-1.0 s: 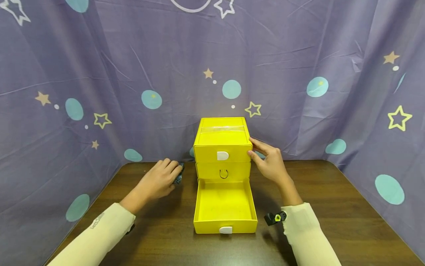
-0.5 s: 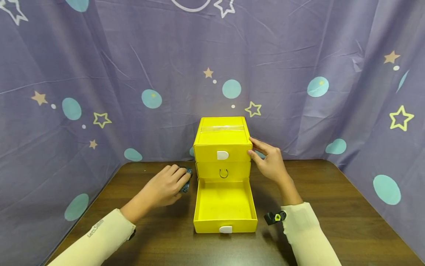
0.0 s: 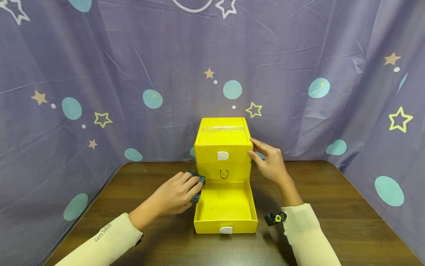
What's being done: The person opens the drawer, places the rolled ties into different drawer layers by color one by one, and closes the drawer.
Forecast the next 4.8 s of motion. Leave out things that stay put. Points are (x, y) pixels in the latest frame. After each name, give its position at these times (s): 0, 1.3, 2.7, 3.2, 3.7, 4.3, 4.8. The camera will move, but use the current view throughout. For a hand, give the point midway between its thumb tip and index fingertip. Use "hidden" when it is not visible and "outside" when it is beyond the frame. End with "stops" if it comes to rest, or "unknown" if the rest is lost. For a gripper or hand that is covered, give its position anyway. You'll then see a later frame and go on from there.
rolled dark blue patterned tie: (196, 186) (223, 197) (229, 200) (230, 200) (230, 200) (225, 198) (225, 198)
left hand: (192, 191) (219, 199) (228, 202) (229, 204) (229, 200) (234, 210) (238, 232)

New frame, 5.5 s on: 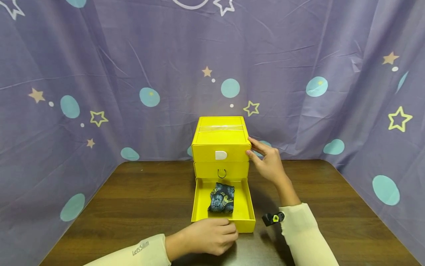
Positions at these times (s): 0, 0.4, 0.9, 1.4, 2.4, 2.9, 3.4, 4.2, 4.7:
yellow drawer with white pull tab: (223, 209) (223, 209) (223, 209) (222, 208) (223, 206) (223, 205) (223, 204) (222, 202) (222, 200)
left hand: (225, 240) (224, 240) (224, 239) (223, 237) (224, 234) (224, 233) (224, 231) (223, 227) (223, 225)

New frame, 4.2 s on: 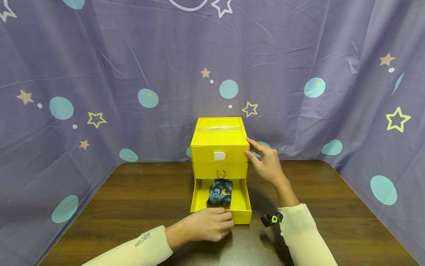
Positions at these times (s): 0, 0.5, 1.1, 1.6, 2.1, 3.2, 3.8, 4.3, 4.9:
rolled dark blue patterned tie: (220, 193) (220, 192) (219, 191) (219, 190) (219, 189) (219, 186) (219, 184) (219, 182) hidden
yellow drawer with white pull tab: (221, 203) (221, 201) (221, 200) (220, 199) (220, 198) (220, 195) (220, 193) (220, 191) (220, 188)
left hand: (221, 228) (221, 225) (220, 222) (220, 220) (220, 217) (220, 209) (220, 205) (219, 201) (220, 197)

